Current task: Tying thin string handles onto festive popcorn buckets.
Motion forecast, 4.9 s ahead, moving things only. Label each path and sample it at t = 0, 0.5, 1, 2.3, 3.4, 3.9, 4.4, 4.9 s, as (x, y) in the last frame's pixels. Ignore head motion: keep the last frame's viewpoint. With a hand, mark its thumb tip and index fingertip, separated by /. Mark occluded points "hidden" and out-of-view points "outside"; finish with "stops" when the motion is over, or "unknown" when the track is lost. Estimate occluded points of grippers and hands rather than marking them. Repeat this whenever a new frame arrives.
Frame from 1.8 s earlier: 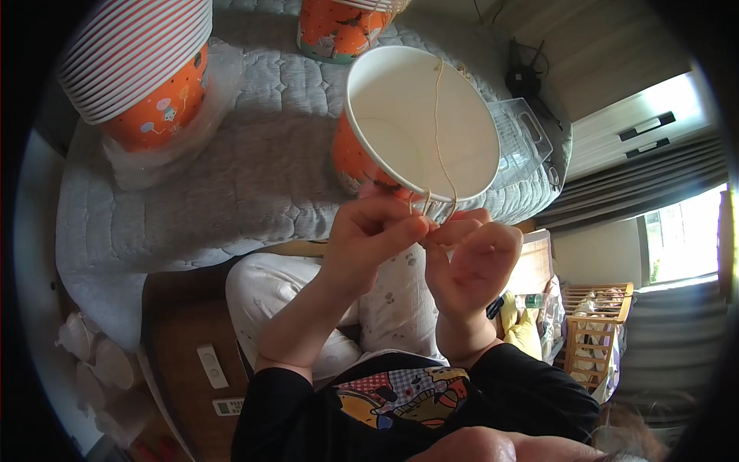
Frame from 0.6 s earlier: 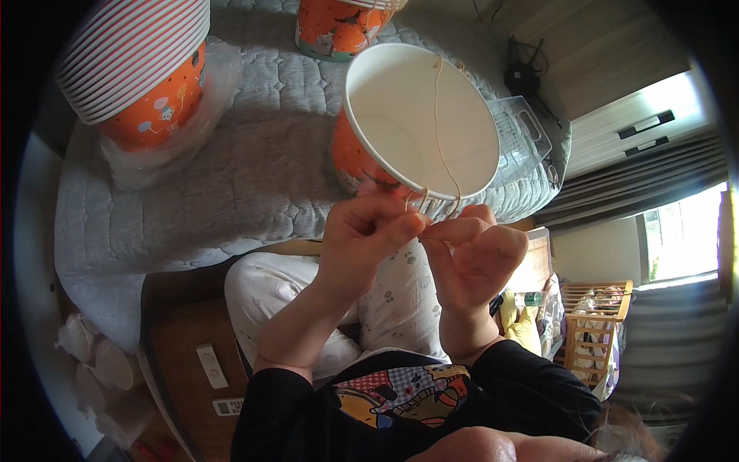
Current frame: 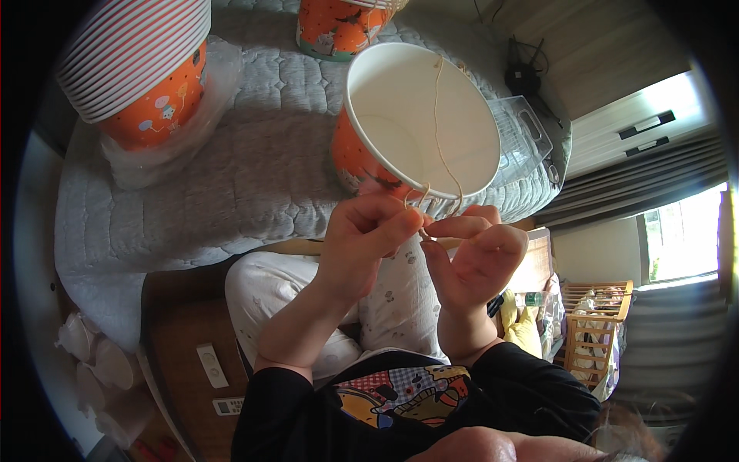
thin twine string: (438, 139) (435, 138) (438, 138) (434, 138) (439, 139) (447, 143) (454, 167) (453, 163)
left hand: (405, 217)/(412, 221) (411, 216)/(415, 221) (420, 229)/(423, 224) (422, 224)/(422, 215) (426, 238)/(423, 226) (417, 247)/(415, 236) (397, 214)/(398, 197) (395, 223)/(398, 223)
right hand: (420, 241)/(476, 235) (415, 236)/(462, 233) (425, 229)/(469, 224) (431, 228)/(468, 238) (421, 235)/(483, 233) (420, 241)/(466, 255) (397, 265)/(416, 257) (391, 250)/(415, 240)

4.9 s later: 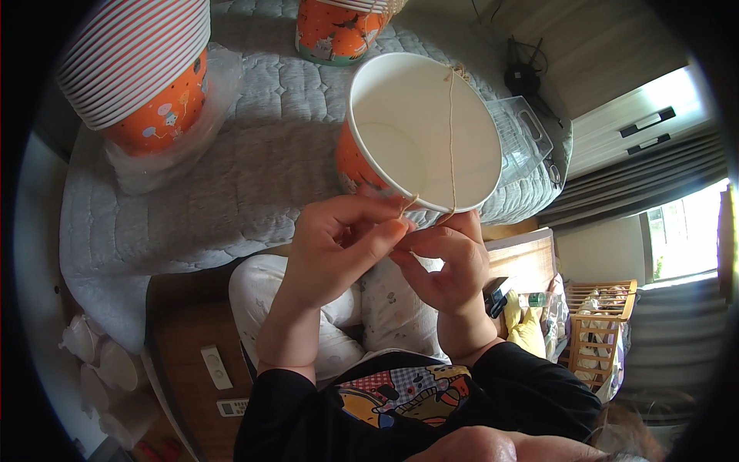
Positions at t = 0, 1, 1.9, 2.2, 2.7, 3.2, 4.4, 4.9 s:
thin twine string: (451, 164) (443, 165) (438, 161) (443, 156) (457, 148) (460, 146) (453, 152) (453, 152)
left hand: (395, 224)/(398, 224) (381, 214)/(386, 207) (381, 207)/(371, 210) (385, 202)/(378, 199) (401, 203)/(391, 207) (404, 202)/(391, 200) (404, 209)/(391, 201) (405, 217)/(401, 187)
right hand: (392, 251)/(415, 240) (383, 268)/(406, 260) (386, 261)/(407, 258) (394, 257)/(414, 255) (391, 248)/(414, 241) (402, 227)/(409, 211) (397, 240)/(398, 233) (396, 242)/(400, 234)

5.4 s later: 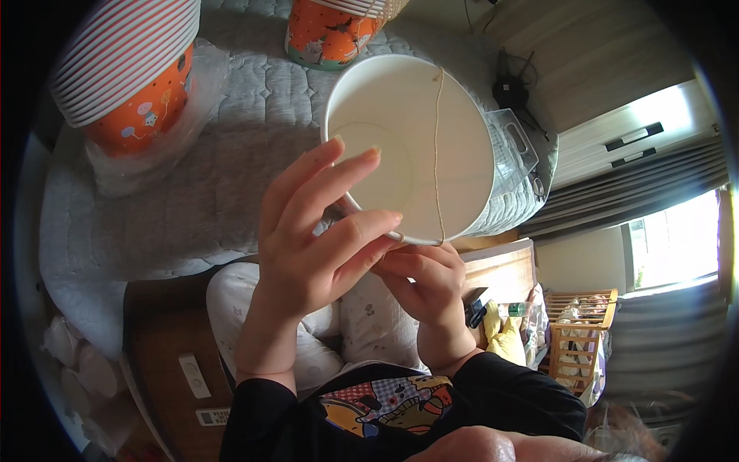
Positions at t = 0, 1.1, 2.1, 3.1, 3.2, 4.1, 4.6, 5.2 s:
orange paper popcorn bucket: (406, 150) (459, 184) outside outside outside outside outside outside
thin twine string: (436, 164) hidden outside outside outside outside outside outside
left hand: (386, 234)/(386, 215) (331, 274)/(333, 260) outside outside outside outside outside outside
right hand: (377, 266)/(383, 261) (437, 185)/(404, 165) (407, 165)/(409, 157) (401, 170)/(406, 165) (400, 171)/(406, 165) (401, 172)/(408, 167) (400, 173)/(406, 169) (401, 177)/(403, 173)

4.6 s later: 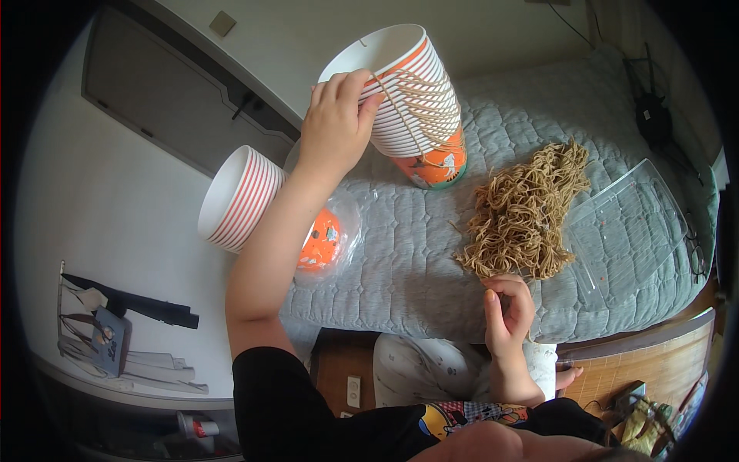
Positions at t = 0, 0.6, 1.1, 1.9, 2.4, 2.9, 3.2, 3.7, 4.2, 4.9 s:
orange paper popcorn bucket: (374, 55) (377, 56) (376, 55) (374, 58) (379, 61) (392, 51) (389, 51) (383, 52) (377, 55) (377, 55)
left hand: (378, 99)/(368, 75) (381, 98)/(372, 79) (380, 99)/(372, 77) (399, 49)/(356, 37) (421, 53)/(372, 34) (413, 78)/(405, 32) (407, 76)/(392, 73) (431, 78)/(400, 64) (532, 284)/(530, 244) outside
right hand: (487, 292)/(491, 288) (490, 295)/(491, 291) (488, 292)/(491, 290) (486, 295)/(489, 294) (486, 296)/(490, 294) (484, 296)/(488, 294) (483, 296)/(486, 293) (483, 294)/(486, 291) (486, 291)/(489, 283) (484, 268)/(489, 261)

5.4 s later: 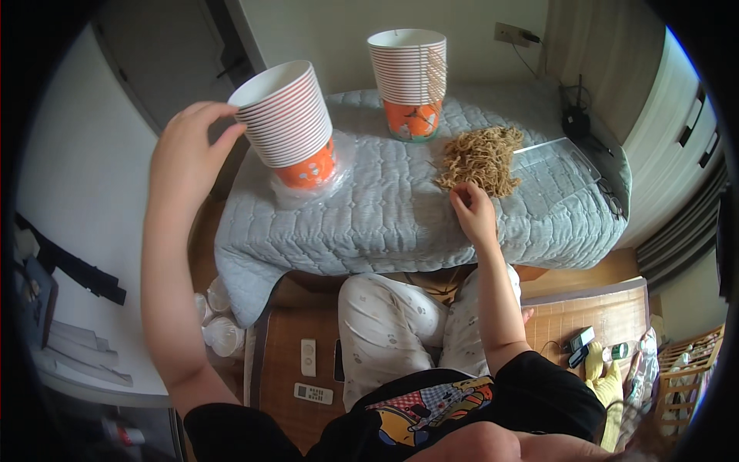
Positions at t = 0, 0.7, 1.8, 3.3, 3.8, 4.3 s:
orange paper popcorn bucket: (270, 87) (275, 83) (274, 79) (423, 225) (427, 239) (456, 218)
left hand: (238, 129)/(229, 115) (259, 103)/(259, 102) (257, 102)/(252, 95) (398, 287)/(406, 285) (390, 288)/(402, 283) (375, 274)/(367, 254)
right hand: (454, 195)/(457, 191) (453, 196)/(456, 193) (454, 196)/(456, 194) (504, 247)/(435, 232) (500, 254)/(443, 233) (444, 284)/(538, 246)

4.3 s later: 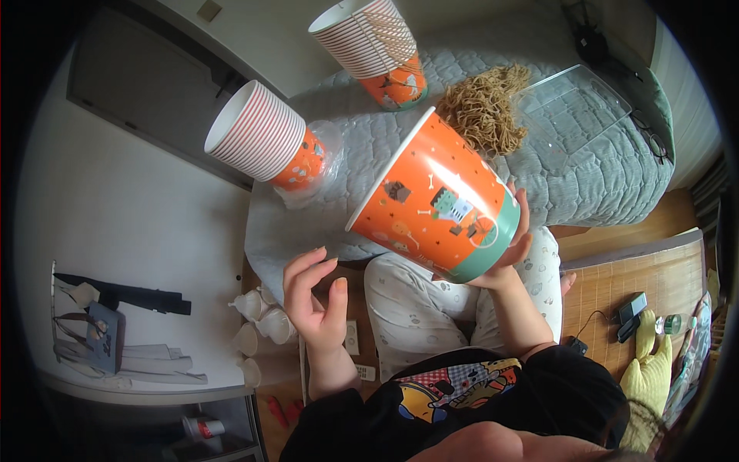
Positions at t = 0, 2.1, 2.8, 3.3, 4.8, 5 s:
orange paper popcorn bucket: (436, 199) (385, 168) stops
thin twine string: hidden (501, 194) (500, 197) (500, 193) (485, 201) (481, 205)
left hand: (344, 278)/(330, 262) (375, 214)/(369, 208) (374, 215)/(356, 192) (346, 234)/(316, 213) (403, 263)/(403, 256) (449, 292)/(452, 283)
right hand: (436, 273)/(538, 226) (516, 223)/(522, 219) (506, 230)/(511, 227) (507, 217)/(514, 216) (488, 233)/(494, 230) (474, 248)/(480, 244)

